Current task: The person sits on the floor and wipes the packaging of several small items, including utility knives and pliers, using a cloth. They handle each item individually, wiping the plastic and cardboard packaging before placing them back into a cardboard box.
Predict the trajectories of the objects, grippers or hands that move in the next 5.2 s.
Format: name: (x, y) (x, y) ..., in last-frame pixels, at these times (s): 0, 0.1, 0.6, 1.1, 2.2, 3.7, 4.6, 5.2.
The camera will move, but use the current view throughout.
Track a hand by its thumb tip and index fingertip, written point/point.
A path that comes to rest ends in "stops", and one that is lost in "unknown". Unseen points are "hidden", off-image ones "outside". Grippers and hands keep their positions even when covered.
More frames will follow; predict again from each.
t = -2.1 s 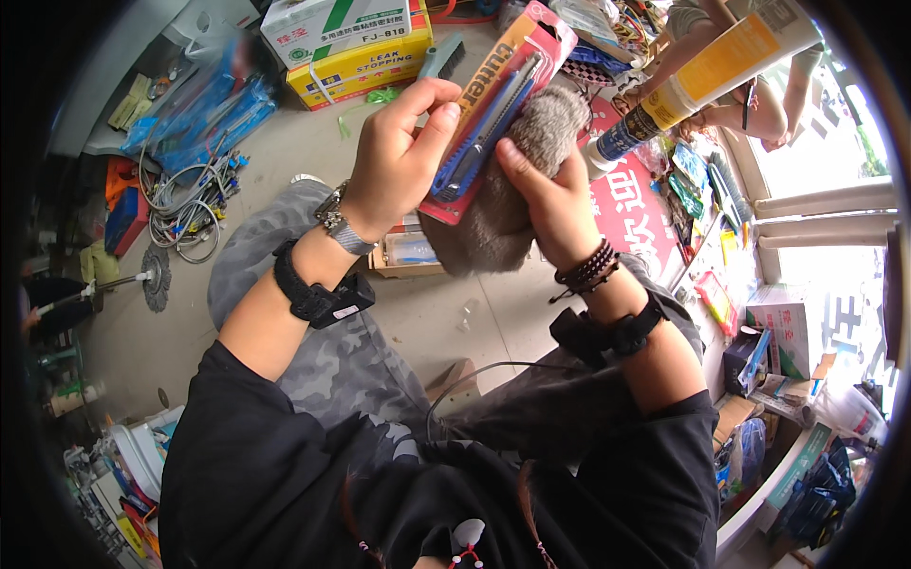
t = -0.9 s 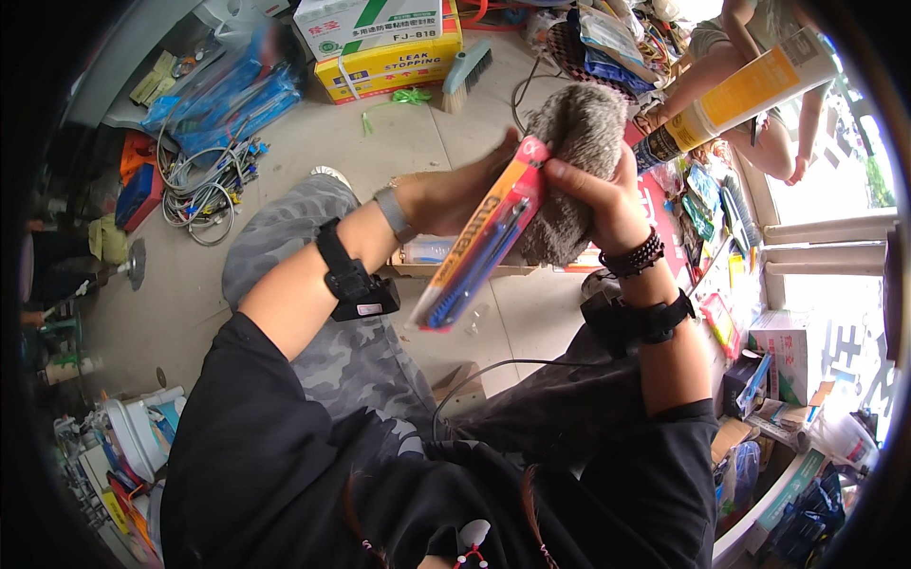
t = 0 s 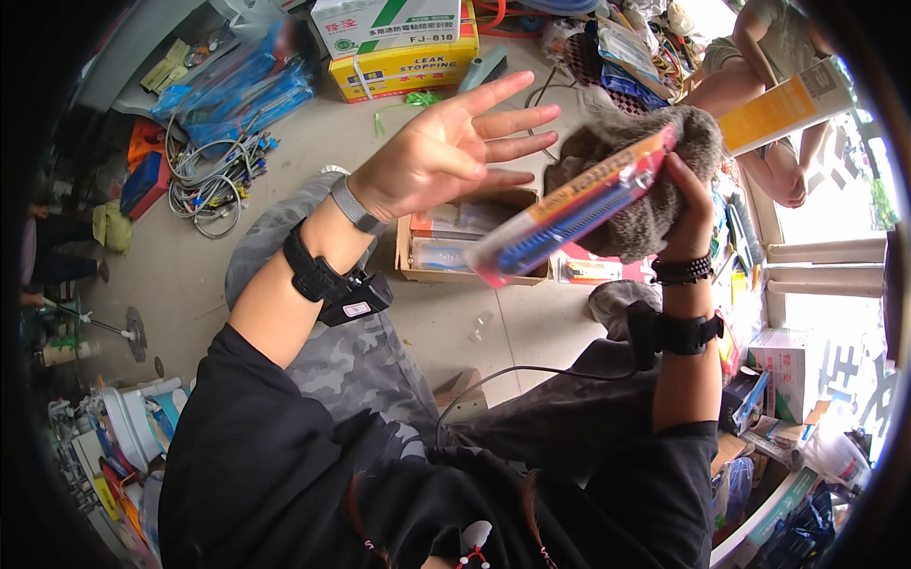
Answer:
gray-brown cloth: (648, 192) (655, 196) (574, 191) (539, 222) (503, 261) (646, 172) (583, 186) (621, 175)
blue utility knife in red blister pack: (572, 206) (584, 222) (495, 249) (488, 314) (492, 356) (505, 187) (513, 169) (513, 181)
left hand: (493, 168)/(535, 80) (447, 144)/(531, 79) (477, 79)/(616, 164) (495, 98)/(572, 159) (514, 116)/(545, 165) (504, 121)/(523, 207) (502, 97)/(530, 181) (504, 117)/(545, 174)
right hand: (669, 155)/(658, 129) (677, 160)/(668, 130) (555, 184)/(558, 148) (520, 241)/(501, 181) (501, 311)/(462, 247) (656, 157)/(664, 137) (569, 193)/(583, 147) (604, 187)/(626, 136)

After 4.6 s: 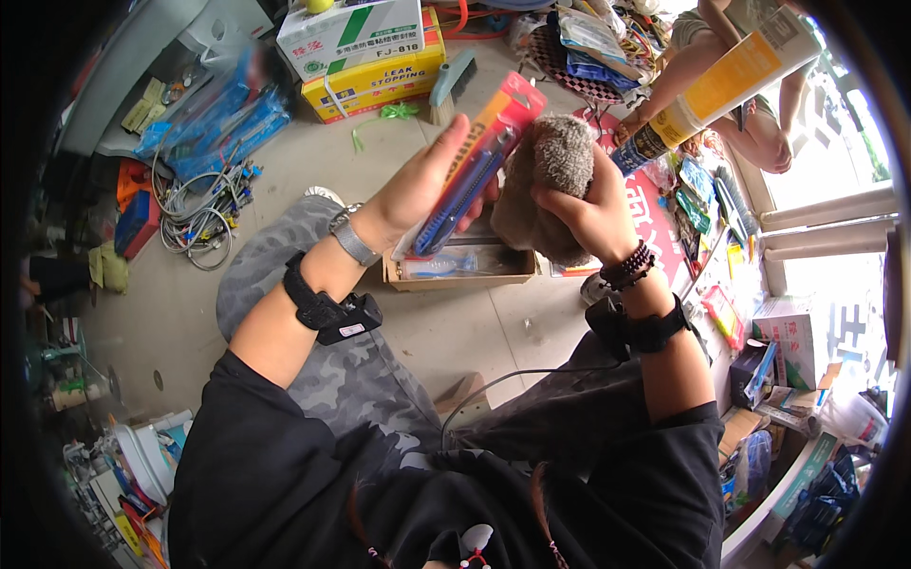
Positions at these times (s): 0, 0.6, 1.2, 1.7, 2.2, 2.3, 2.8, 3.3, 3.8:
gray-brown cloth: (548, 178) (583, 161) (525, 188) (506, 195) (468, 240) (467, 249) (538, 212) (510, 216) (491, 225)
blue utility knife in red blister pack: (474, 171) (478, 182) (442, 141) (390, 125) (397, 120) (402, 122) (397, 130) (393, 125) (447, 122)
left hand: (452, 101)/(495, 180) (458, 121)/(510, 170) (388, 95)/(460, 105) (321, 102)/(401, 89) (351, 100)/(410, 88) (354, 98)/(412, 89) (350, 100)/(408, 98) (341, 91)/(411, 94) (394, 95)/(464, 122)
right hand: (535, 187)/(544, 139) (566, 176)/(583, 120) (497, 203)/(508, 142) (490, 237)/(502, 185) (471, 278)/(467, 223) (472, 289)/(457, 230) (528, 262)/(521, 163) (503, 250)/(509, 189) (496, 261)/(484, 217)

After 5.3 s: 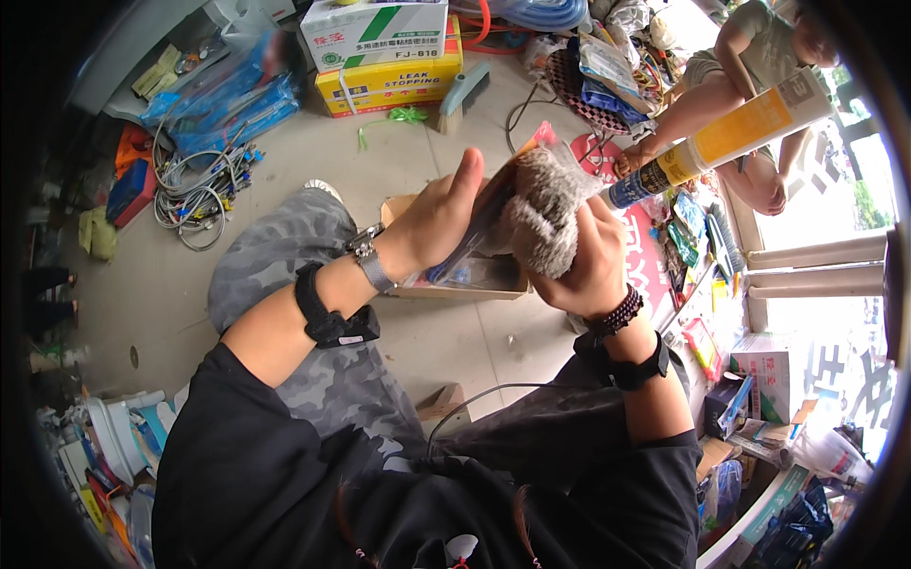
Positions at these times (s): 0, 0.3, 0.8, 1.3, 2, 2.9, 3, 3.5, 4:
gray-brown cloth: (545, 211) (460, 291) (514, 252) (511, 245) (532, 242) (507, 270) (512, 257) (466, 356) (548, 403)
blue utility knife in red blister pack: (487, 211) (436, 129) (408, 119) (457, 128) (466, 143) (456, 145) (461, 147) (482, 257) (556, 309)
left hand: (469, 147)/(482, 204) (386, 80)/(470, 138) (358, 77)/(442, 122) (389, 96)/(472, 125) (425, 100)/(490, 119) (404, 92)/(466, 125) (399, 95)/(463, 126) (463, 213)/(457, 257) (580, 293)/(547, 288)
right hand: (528, 243)/(534, 189) (491, 327)/(486, 296) (515, 277)/(499, 241) (505, 293)/(494, 222) (539, 300)/(518, 222) (509, 287)/(488, 231) (521, 287)/(502, 211) (503, 397)/(493, 347) (565, 429)/(564, 395)

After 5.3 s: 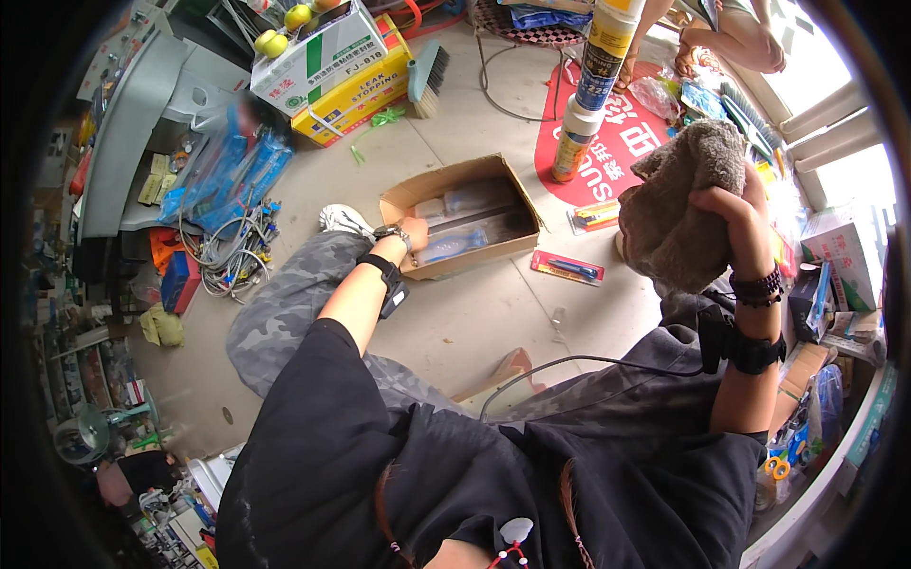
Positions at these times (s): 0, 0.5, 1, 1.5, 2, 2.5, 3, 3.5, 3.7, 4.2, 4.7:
gray-brown cloth: (680, 206) (679, 205) (677, 204) (673, 207) (650, 208) (471, 215) (393, 227) (464, 221) (500, 218) (499, 201) (519, 202)
blue-handled pliers in clear package: (467, 239) (464, 241) (447, 232) (398, 244) (397, 247) (401, 238) (382, 253) (400, 244) (408, 240) (429, 230) (429, 230)
left hand: (421, 238)/(421, 237) (412, 237)/(415, 235) (397, 210)/(398, 209) (341, 232)/(348, 234) (340, 221)/(351, 232) (362, 259)/(363, 228) (396, 273)/(383, 216) (467, 261)/(452, 205) (514, 238)/(499, 189) (529, 245)/(501, 182) (510, 294)/(520, 209)

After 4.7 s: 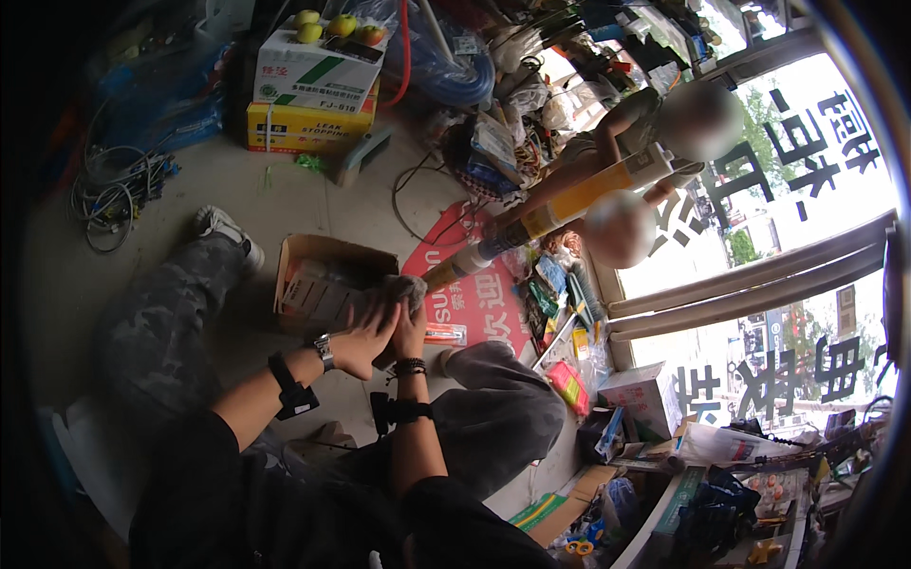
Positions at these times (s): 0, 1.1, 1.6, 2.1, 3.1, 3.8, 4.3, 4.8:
gray-brown cloth: (394, 299) (455, 353) (451, 348) (435, 325) (422, 284) (411, 294) (443, 280) (409, 259)
blue-handled pliers in clear package: (323, 294) (338, 302) (343, 294) (355, 247) (398, 195) (381, 155) (383, 195) (402, 196)
left hand: (362, 369)/(394, 304) (337, 325)/(357, 297) (334, 315)/(351, 281) (344, 278)/(356, 211) (389, 157)/(393, 165) (362, 136)/(370, 127) (370, 119)/(393, 140) (413, 178)/(404, 194)
right hand: (404, 296)/(407, 284) (505, 343)/(491, 334) (498, 333)/(488, 323) (485, 302)/(464, 292) (422, 294)/(424, 254) (471, 234)/(424, 223) (475, 247)/(448, 240) (410, 274)/(415, 241)

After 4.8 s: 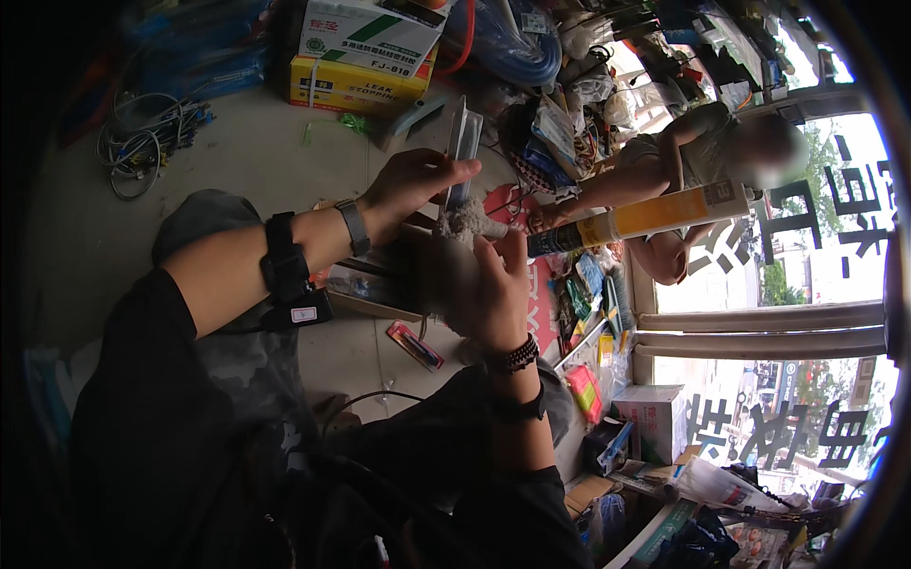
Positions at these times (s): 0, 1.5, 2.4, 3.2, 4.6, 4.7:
gray-brown cloth: (455, 256) (494, 271) (413, 283) (451, 275) (526, 266) (527, 269)
blue-handled pliers in clear package: (460, 185) (421, 177) (426, 162) (398, 157) (431, 250) (428, 254)
left hand: (475, 165)/(461, 179) (402, 70)/(480, 104) (423, 73)/(452, 86) (383, 59)/(419, 84) (443, 239)/(458, 242) (442, 247)/(456, 247)
right hand: (455, 272)/(466, 237) (532, 256)/(524, 229) (418, 302)/(420, 269) (453, 299)/(464, 261) (529, 261)/(545, 229) (528, 262)/(545, 229)

